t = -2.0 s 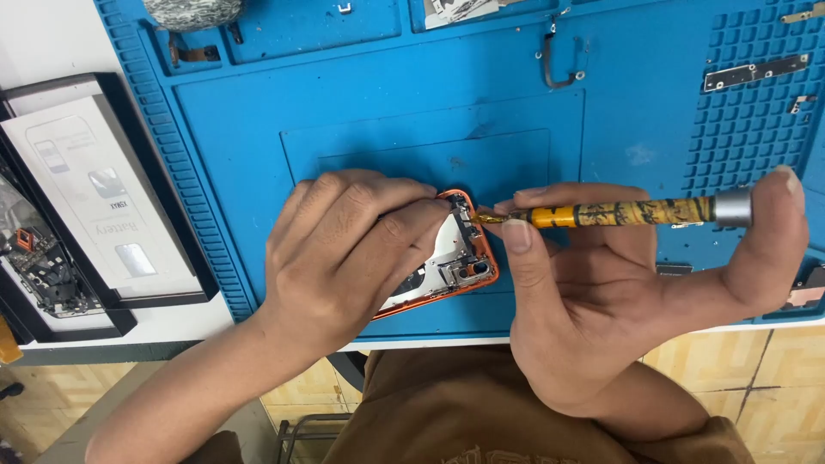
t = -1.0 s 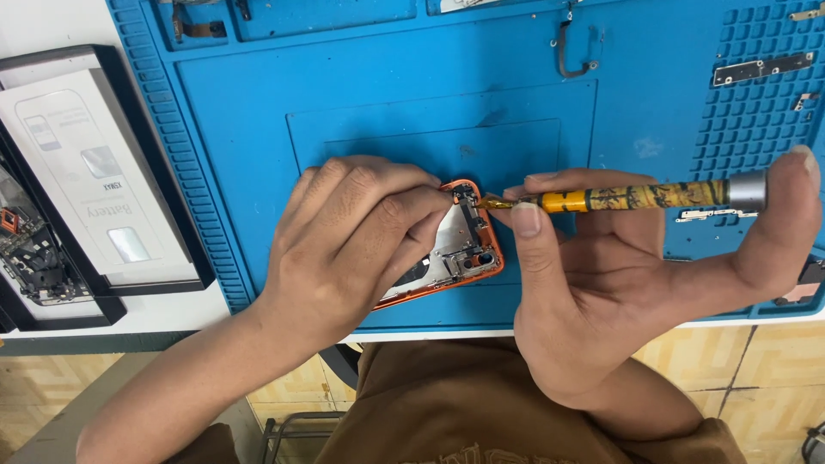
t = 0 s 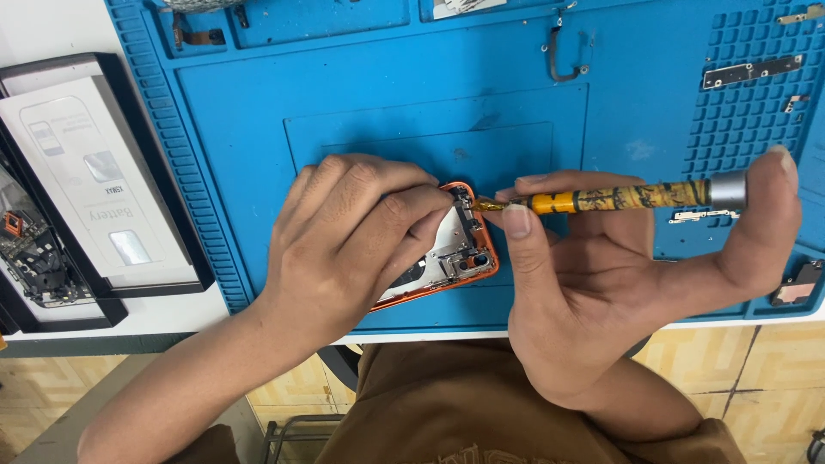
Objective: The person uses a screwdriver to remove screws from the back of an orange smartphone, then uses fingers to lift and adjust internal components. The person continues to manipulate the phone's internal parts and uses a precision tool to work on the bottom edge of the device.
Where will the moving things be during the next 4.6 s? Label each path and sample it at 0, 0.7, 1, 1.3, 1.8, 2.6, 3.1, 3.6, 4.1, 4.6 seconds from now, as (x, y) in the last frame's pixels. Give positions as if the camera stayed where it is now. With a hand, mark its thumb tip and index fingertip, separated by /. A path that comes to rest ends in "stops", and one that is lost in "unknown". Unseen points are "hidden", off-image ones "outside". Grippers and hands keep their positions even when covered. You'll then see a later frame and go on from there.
orange smartphone housing: (419, 254) (429, 247) (437, 245) (435, 241) (435, 244) (430, 244) (387, 259) (349, 257) (363, 253) (355, 250)
yellow patterned screwdriver: (608, 198) (585, 198) (581, 204) (571, 203) (569, 201) (541, 209) (511, 213) (412, 224) (380, 244) (422, 231)
left hand: (449, 205)/(441, 194) (444, 201)/(435, 198) (446, 195)/(440, 203) (451, 197)/(444, 194) (454, 200)/(445, 200) (450, 198)/(445, 203) (408, 234)/(413, 203) (368, 243)/(389, 204) (394, 261)/(387, 211) (383, 246)/(383, 208)
right hand: (521, 200)/(732, 192) (508, 187)/(689, 184) (501, 189)/(684, 203) (480, 209)/(540, 171) (490, 193)/(652, 201) (487, 227)/(479, 179) (451, 217)/(473, 177) (444, 215)/(408, 251) (405, 232)/(345, 287) (445, 224)/(405, 274)

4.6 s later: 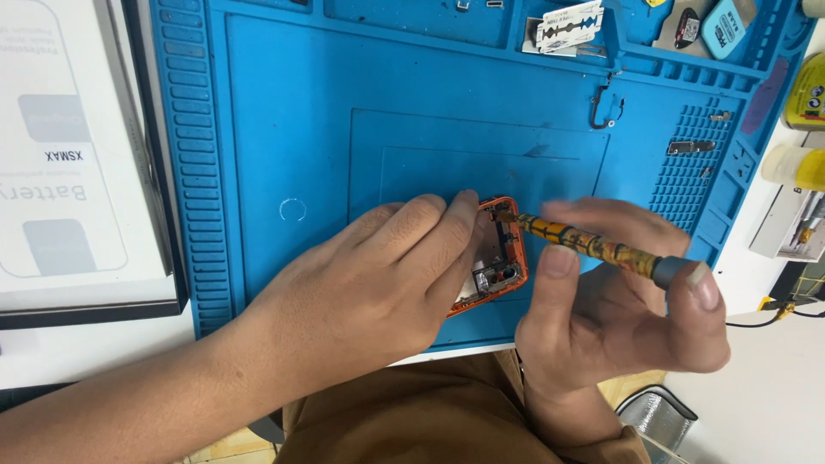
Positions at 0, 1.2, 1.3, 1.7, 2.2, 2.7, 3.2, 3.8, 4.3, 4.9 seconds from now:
orange smartphone housing: (454, 264) (451, 261) (452, 261) (444, 288) (434, 368) (423, 382) (426, 382) (438, 392) stops
yellow patterned screwdriver: (596, 246) (583, 240) (585, 236) (606, 254) hidden outside hidden outside outside outside
left hand: (468, 261)/(475, 223) (469, 254)/(468, 218) (462, 252)/(470, 216) (459, 268)/(463, 241) (408, 399)/(403, 362) (416, 417)/(372, 400) (448, 417)/(377, 407) outside outside outside
right hand: (567, 242)/(676, 282) (536, 218)/(660, 273) (537, 213)/(661, 276) (528, 226)/(729, 276) unknown

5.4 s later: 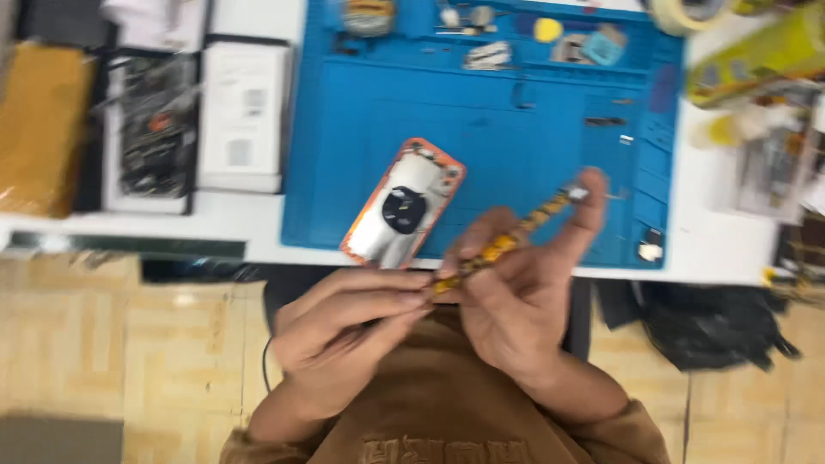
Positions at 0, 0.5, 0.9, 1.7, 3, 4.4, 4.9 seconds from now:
orange smartphone housing: (405, 206) (430, 219) (443, 219) (435, 218) (415, 219) stops
yellow patterned screwdriver: (508, 240) outside hidden hidden hidden hidden hidden
silver screwdriver with yellow band: hidden hidden hidden hidden (557, 269) (531, 273) (529, 271)
left hand: (428, 312)/(421, 299) (407, 250)/(401, 238) (445, 269)/(438, 254) (434, 268)/(433, 263) (481, 345)/(465, 338) (462, 321)/(443, 314) (458, 324)/(441, 312)
right hand: (476, 273)/(589, 177) outside outside (771, 143)/(781, 150) (558, 291)/(615, 211) (518, 292)/(600, 228) (514, 292)/(589, 227)

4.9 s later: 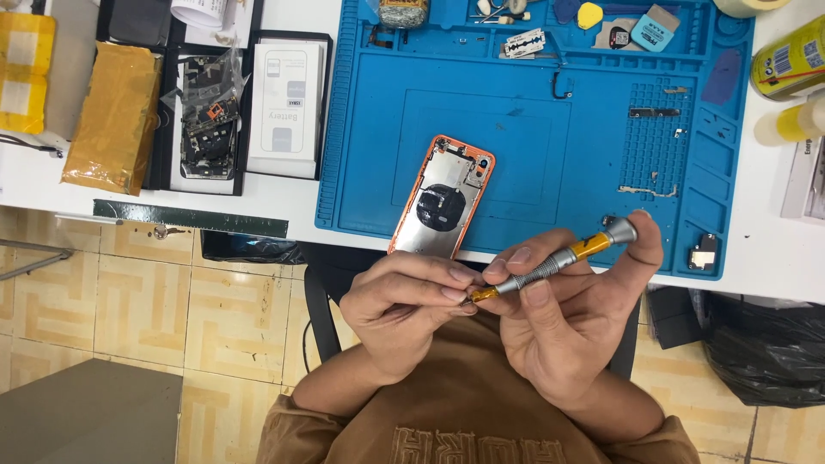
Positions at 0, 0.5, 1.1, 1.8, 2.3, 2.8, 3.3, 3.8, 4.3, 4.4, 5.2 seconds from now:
orange smartphone housing: (441, 205) (429, 194) (421, 175) (415, 169) (412, 166) (413, 167) (412, 163) (407, 160) (402, 160) (402, 161) (422, 171)
silver screwdriver with yellow band: (554, 263) (544, 156) (424, 64) (411, 66) (412, 67) (402, 69) (402, 83) (408, 84) (415, 88) (410, 85) (434, 77)
left hand: (475, 310)/(457, 297) (417, 292)/(406, 218) (378, 217)/(394, 199) (365, 216)/(394, 197) (358, 212)/(393, 194) (361, 216)/(391, 195) (354, 205)/(392, 193) (347, 203)/(385, 192) (345, 202)/(382, 191) (347, 203)/(382, 191) (376, 225)/(394, 198)
right hand: (536, 284)/(626, 220) (520, 162)/(620, 122) (423, 82)/(431, 35) (419, 84)/(405, 40) (420, 82)/(405, 41) (413, 85)/(390, 45) (421, 95)/(394, 65) (428, 102)/(398, 58) (432, 103)/(403, 64) (427, 103)/(397, 60) (446, 91)/(426, 44)

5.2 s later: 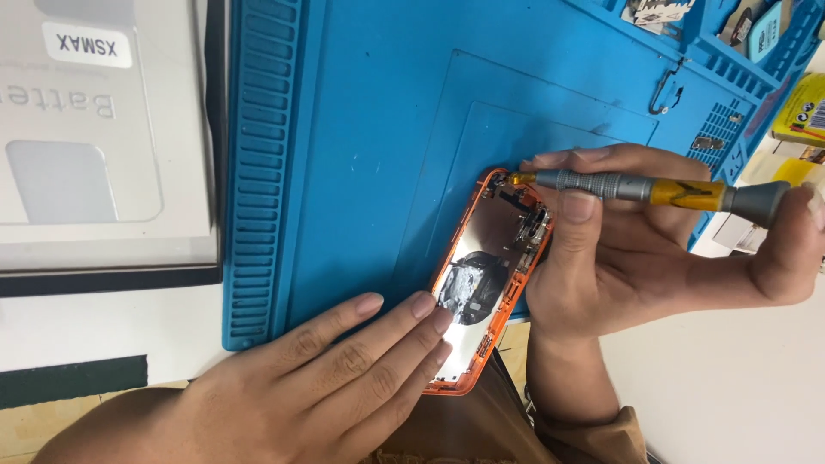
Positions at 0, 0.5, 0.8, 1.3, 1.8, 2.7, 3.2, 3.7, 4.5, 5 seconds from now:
orange smartphone housing: (481, 281) (480, 275) (487, 274) (556, 257) (542, 250) (507, 250) (501, 243) (488, 254) (475, 269) (489, 296)
silver screwdriver with yellow band: (644, 191) (717, 209) (745, 230) (722, 237) (692, 228) (644, 207) (652, 201) (661, 196) (647, 188) (657, 209)
left hand: (414, 405)/(447, 354) (414, 412)/(445, 331) (481, 417)/(501, 341) (535, 237)/(543, 185) (530, 230)/(531, 177) (513, 236)/(502, 181) (494, 222)/(497, 173) (493, 240)/(492, 182) (469, 332)/(493, 274) (462, 336)/(492, 301)
right hand: (595, 171)/(791, 207) (671, 194)/outside (726, 224)/outside (675, 232)/(671, 205) (634, 223)/(649, 191) (586, 206)/(600, 185) (598, 199)/(613, 178) (607, 178)/(605, 178) (587, 196)/(613, 165) (613, 196)/(618, 194)

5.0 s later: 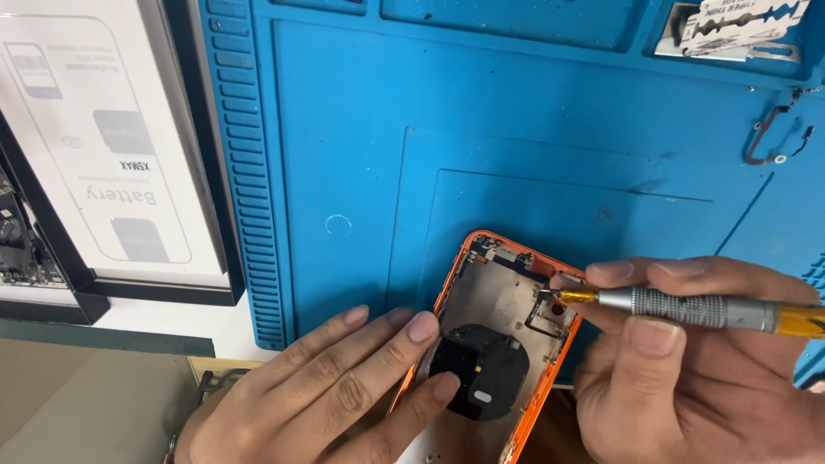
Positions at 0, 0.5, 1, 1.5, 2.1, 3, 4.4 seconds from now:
orange smartphone housing: (482, 362) (477, 361) (470, 330) (466, 329) (478, 327) (483, 359) (483, 359)
silver screwdriver with yellow band: (722, 313) (721, 302) (711, 293) (733, 295) (821, 324) hidden outside
left hand: (415, 403)/(451, 377) (419, 408)/(450, 385) (439, 405)/(445, 344) (445, 399)/(447, 343) (509, 349)/(491, 322) unknown
right hand: (643, 284)/(675, 276) (634, 291)/(677, 255) (621, 282)/(669, 254) (615, 286)/(668, 246) (618, 313)/outside unknown

